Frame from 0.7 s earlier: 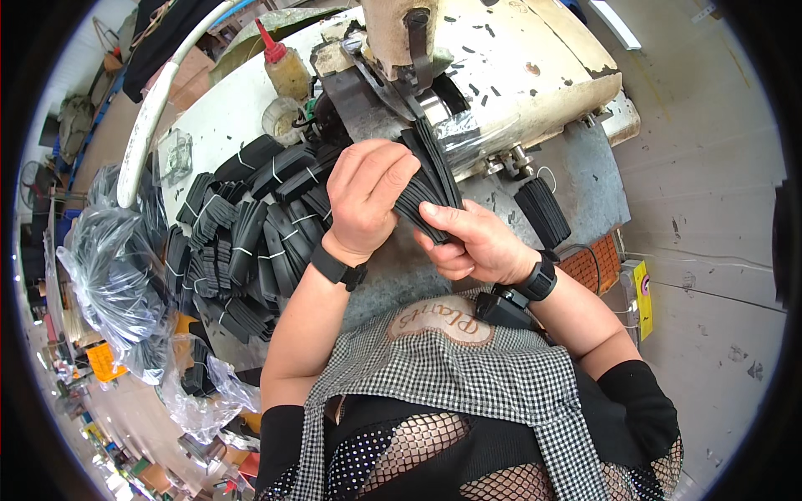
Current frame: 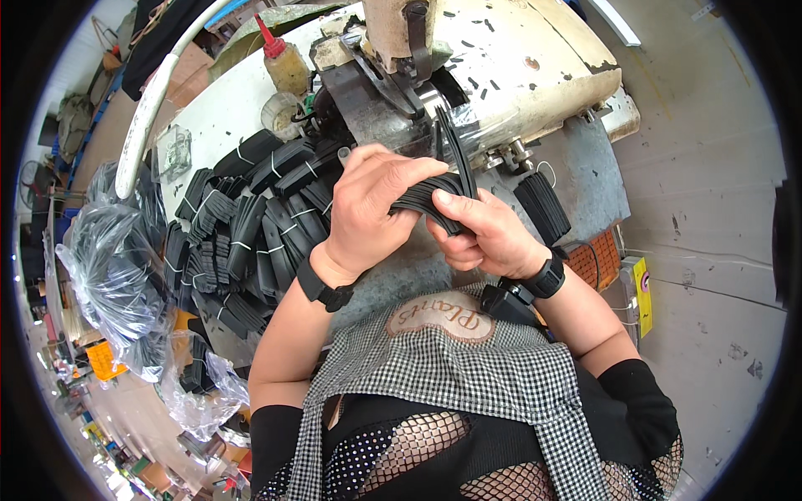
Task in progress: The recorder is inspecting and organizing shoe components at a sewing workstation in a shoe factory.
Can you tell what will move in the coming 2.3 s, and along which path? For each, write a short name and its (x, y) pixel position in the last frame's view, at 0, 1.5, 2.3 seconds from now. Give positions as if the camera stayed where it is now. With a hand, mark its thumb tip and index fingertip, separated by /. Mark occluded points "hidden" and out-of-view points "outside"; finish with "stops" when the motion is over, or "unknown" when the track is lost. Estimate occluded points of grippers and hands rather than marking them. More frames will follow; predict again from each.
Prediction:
stack of black shoe strips: (441, 188) (436, 168) (430, 169)
left hand: (411, 194)/(440, 162) (407, 173)/(426, 152) (384, 177)/(409, 148)

